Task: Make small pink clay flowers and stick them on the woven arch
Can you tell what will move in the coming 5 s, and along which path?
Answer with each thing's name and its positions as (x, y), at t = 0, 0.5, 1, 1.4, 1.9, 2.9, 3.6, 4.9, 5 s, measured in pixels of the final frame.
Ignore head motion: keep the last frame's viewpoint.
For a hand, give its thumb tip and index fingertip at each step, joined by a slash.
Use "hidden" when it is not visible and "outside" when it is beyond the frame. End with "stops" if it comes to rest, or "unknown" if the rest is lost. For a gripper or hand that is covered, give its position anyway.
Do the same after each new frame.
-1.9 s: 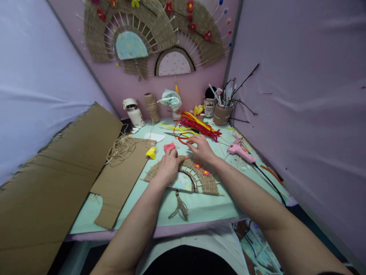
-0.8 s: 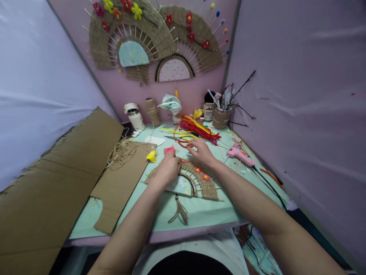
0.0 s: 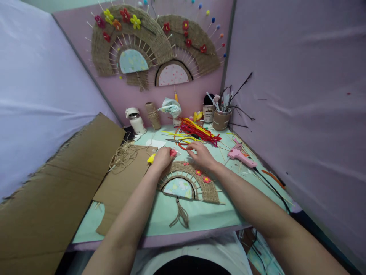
small bag of pink clay: (173, 153) (175, 152) (175, 154) (175, 153) (177, 155) (177, 155) (172, 155) (168, 162) (166, 161)
left hand: (173, 156)/(172, 151) (176, 154)/(178, 150) (176, 154)/(179, 151) (177, 154)/(179, 151) (179, 158)/(183, 153) (178, 155)/(180, 150) (183, 154)/(180, 148) (173, 149)/(177, 147) (176, 148)/(178, 146)
right hand: (188, 150)/(186, 151) (184, 151)/(181, 152) (185, 151)/(188, 146) (186, 151)/(182, 153) (182, 154)/(181, 155) (182, 154)/(183, 156) (183, 154)/(178, 153) stops

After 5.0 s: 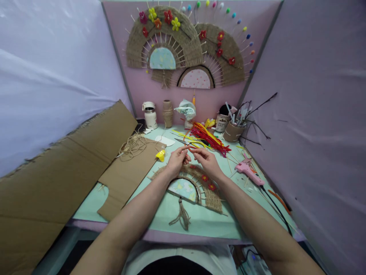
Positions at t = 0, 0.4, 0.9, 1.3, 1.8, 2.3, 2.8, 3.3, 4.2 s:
left hand: (189, 148)/(190, 147) (181, 141)/(191, 146) (168, 145)/(186, 145) (168, 146)/(185, 145) (165, 145)/(182, 143) (168, 146)/(185, 144) (170, 145)/(187, 144) (172, 148)/(191, 145) (175, 146)/(192, 145)
right hand: (194, 153)/(191, 151) (193, 155)/(192, 156) (184, 167)/(178, 159) (183, 169)/(178, 159) (184, 168)/(179, 159) (183, 169)/(180, 155) (182, 171)/(179, 157) (184, 167)/(180, 153) (187, 161)/(183, 160)

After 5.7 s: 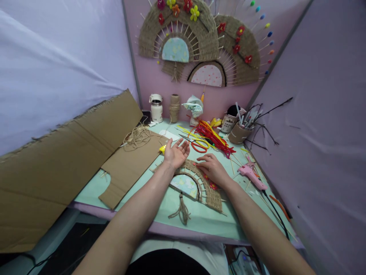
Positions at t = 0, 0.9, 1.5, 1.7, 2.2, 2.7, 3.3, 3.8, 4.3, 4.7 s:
small bag of pink clay: hidden hidden hidden hidden (185, 150) (191, 147) (200, 154) (202, 156) (200, 155) (200, 154)
left hand: (173, 138)/(181, 139) (174, 139)/(181, 138) (175, 139)/(181, 139) (175, 139)/(181, 138) (185, 144)/(184, 140) (189, 151)/(188, 145) (198, 157)/(203, 153) (199, 158)/(204, 153) (200, 158)/(202, 153) (199, 158)/(200, 153)
right hand: (198, 165)/(195, 167) (199, 168)/(198, 170) (202, 165)/(197, 166) (201, 168)/(196, 170) (205, 160)/(200, 160) (207, 156)/(203, 154) (208, 155)/(203, 154) (203, 157)/(205, 157) (206, 155)/(205, 157) (210, 153)/(209, 155)

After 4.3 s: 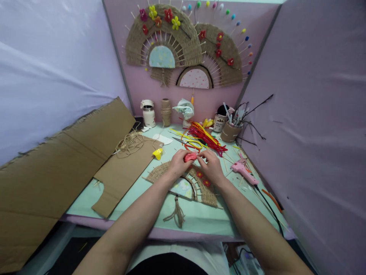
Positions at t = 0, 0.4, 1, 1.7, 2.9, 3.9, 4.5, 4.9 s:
small bag of pink clay: (191, 157) (190, 156) (191, 156) (192, 157) (191, 159) (190, 157) (178, 152) (174, 152)
left hand: (193, 159)/(194, 154) (191, 159)/(192, 154) (189, 160)/(194, 154) (191, 160)/(194, 154) (195, 163)/(196, 158) (190, 160)/(194, 155) (178, 155)/(177, 147) (195, 153)/(193, 151)
right hand: (198, 156)/(197, 158) (201, 153)/(200, 155) (200, 153)/(200, 156) (200, 155)/(198, 156) (196, 159)/(194, 156) (194, 159)/(194, 161) (200, 152)/(199, 152) (196, 156)/(190, 152)

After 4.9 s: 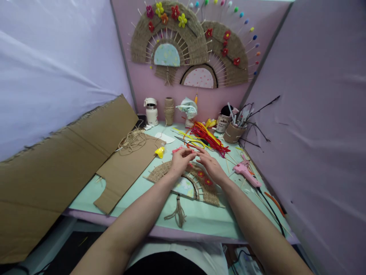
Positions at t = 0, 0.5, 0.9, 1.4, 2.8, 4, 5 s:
left hand: (198, 153)/(196, 151) (199, 155)/(195, 154) (200, 156)/(196, 159) (201, 157)/(197, 157) (173, 144)/(174, 142) (169, 142)/(172, 144) (171, 146)/(173, 145)
right hand: (199, 156)/(192, 151) (198, 157)/(196, 154) (197, 158)/(196, 156) (198, 157)/(197, 157) (183, 147)/(184, 146) stops

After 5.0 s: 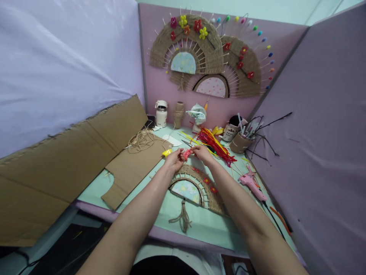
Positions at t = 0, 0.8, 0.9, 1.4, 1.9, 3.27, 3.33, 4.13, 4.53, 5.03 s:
left hand: (179, 149)/(182, 149) (196, 152)/(197, 154) (199, 153)/(199, 156) (189, 149)/(187, 149) (187, 154)/(189, 151) unknown
right hand: (193, 151)/(190, 151) (203, 153)/(201, 152) (203, 154)/(200, 153) (205, 154)/(203, 152) (201, 156)/(199, 156) (199, 159)/(196, 158) (199, 158)/(196, 157) (186, 169)/(182, 157) (183, 175)/(181, 156) (182, 179)/(179, 159)

